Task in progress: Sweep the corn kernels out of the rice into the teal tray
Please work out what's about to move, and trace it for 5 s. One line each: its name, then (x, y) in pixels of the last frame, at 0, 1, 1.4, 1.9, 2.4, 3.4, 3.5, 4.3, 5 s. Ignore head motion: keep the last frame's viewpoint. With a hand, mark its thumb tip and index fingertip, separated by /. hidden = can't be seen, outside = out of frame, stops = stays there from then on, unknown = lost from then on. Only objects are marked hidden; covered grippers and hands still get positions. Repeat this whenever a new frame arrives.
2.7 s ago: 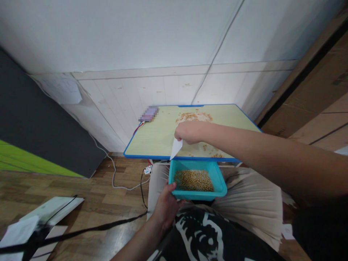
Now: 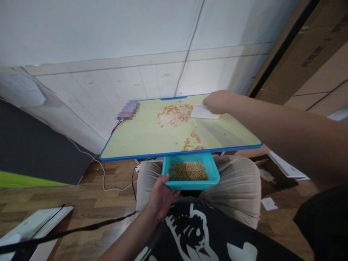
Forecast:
white plastic scraper: (204, 112) (197, 122) (195, 125) (197, 130) (195, 133) (164, 129) (155, 136) (177, 140) (188, 138)
right hand: (211, 108)/(208, 108) (205, 123)/(202, 125) (200, 125)/(199, 127) (198, 127)/(197, 128) (195, 129)/(194, 130) (171, 123)/(170, 126) (164, 128)/(161, 132) (186, 131)/(182, 136) (195, 130)/(194, 135)

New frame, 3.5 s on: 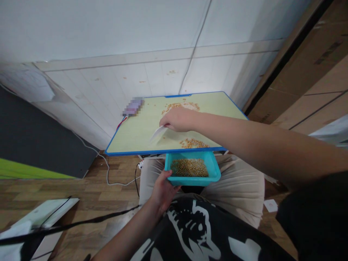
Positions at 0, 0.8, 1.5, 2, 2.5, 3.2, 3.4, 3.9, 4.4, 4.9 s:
white plastic scraper: (159, 133) (180, 138) (192, 136) (191, 133) (215, 124) (201, 129) (200, 131) (198, 134) stops
right hand: (168, 126)/(165, 130) (190, 129)/(186, 134) (199, 128)/(198, 133) (200, 124)/(197, 130) (212, 118)/(211, 120) (201, 125)/(197, 128) (198, 127)/(195, 130) (196, 131)/(192, 133) (194, 135)/(191, 136) (194, 136)/(191, 136)

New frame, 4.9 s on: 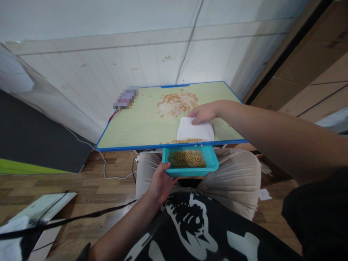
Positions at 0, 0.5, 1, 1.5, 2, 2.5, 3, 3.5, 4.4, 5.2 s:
teal plastic tray: (190, 159) (189, 159) (189, 160) (189, 160) (176, 162) (165, 161) (168, 160) (169, 159) (174, 165) (180, 163)
white plastic scraper: (196, 130) (196, 130) (197, 133) (195, 131) (187, 120) (174, 130) (174, 133) (174, 133) (193, 103) (219, 110)
batch of yellow corn kernels: (191, 141) (191, 142) (189, 149) hidden hidden hidden hidden hidden hidden hidden
left hand: (172, 162)/(172, 157) (172, 162)/(173, 157) (172, 162)/(173, 157) (171, 163)/(171, 157) (158, 166)/(160, 157) (146, 164)/(149, 158) (148, 162)/(152, 156) (149, 162)/(153, 158) (154, 168)/(157, 161) (160, 168)/(164, 161)
right hand: (191, 129)/(189, 130) (192, 130)/(188, 130) (193, 132)/(190, 133) (193, 129)/(188, 130) (182, 120)/(180, 119) (170, 130)/(168, 130) (169, 132)/(166, 134) (170, 132)/(167, 131) (193, 100)/(191, 99) (221, 114)/(221, 107)

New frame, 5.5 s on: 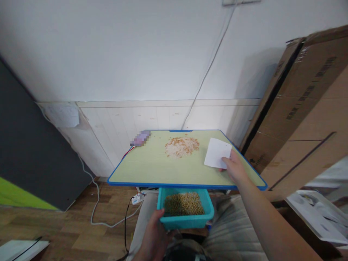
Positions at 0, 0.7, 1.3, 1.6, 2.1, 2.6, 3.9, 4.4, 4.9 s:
teal plastic tray: (184, 206) (192, 208) (202, 214) (205, 217) (202, 210) stops
white plastic scraper: (217, 154) (226, 155) (208, 146) (199, 141) (197, 141) (197, 142) (212, 133) (230, 141) (224, 143)
left hand: (164, 206)/(169, 201) (171, 210)/(172, 203) (179, 213)/(180, 202) (180, 216)/(184, 205) (179, 210)/(181, 201) stops
right hand: (219, 158)/(220, 150) (220, 157)/(222, 157) (210, 144)/(206, 145) (202, 138)/(197, 140) (200, 137)/(197, 138) (201, 138)/(199, 139) (218, 136)/(213, 130) (228, 142)/(227, 138) (221, 143)/(221, 140)

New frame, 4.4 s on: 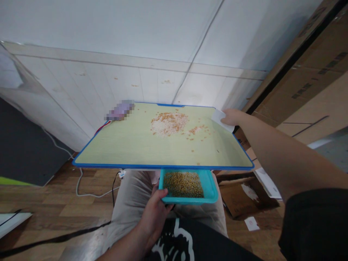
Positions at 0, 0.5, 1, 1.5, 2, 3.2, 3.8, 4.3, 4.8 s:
teal plastic tray: (188, 186) (188, 186) (185, 186) (179, 185) (173, 185) (171, 186) (172, 185) stops
white plastic scraper: (222, 120) (216, 122) (215, 125) (214, 130) (204, 135) (195, 142) (193, 144) (191, 134) hidden
left hand: (167, 188)/(167, 178) (166, 189)/(166, 180) (164, 189)/(165, 181) (161, 187)/(163, 178) (155, 188)/(156, 180) (153, 189)/(154, 178) stops
right hand: (221, 121)/(220, 117) (213, 122)/(213, 119) (212, 124)/(213, 121) (213, 129)/(214, 127) (204, 134)/(203, 132) (194, 142)/(193, 140) (192, 144)/(190, 142) (189, 136)/(185, 135) unknown

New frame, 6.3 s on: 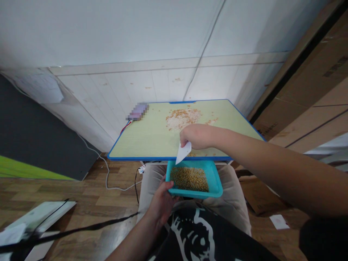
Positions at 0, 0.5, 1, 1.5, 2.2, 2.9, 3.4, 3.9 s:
white plastic scraper: (183, 152) (193, 150) (197, 149) (210, 104) (196, 124) (198, 136) (201, 144) (186, 138)
right hand: (191, 143)/(181, 148) (201, 142)/(190, 147) (205, 140)/(194, 145) (221, 105)/(217, 106) (207, 124)/(203, 127) (210, 136)/(206, 139) (214, 146)/(211, 147) (198, 134)/(192, 138)

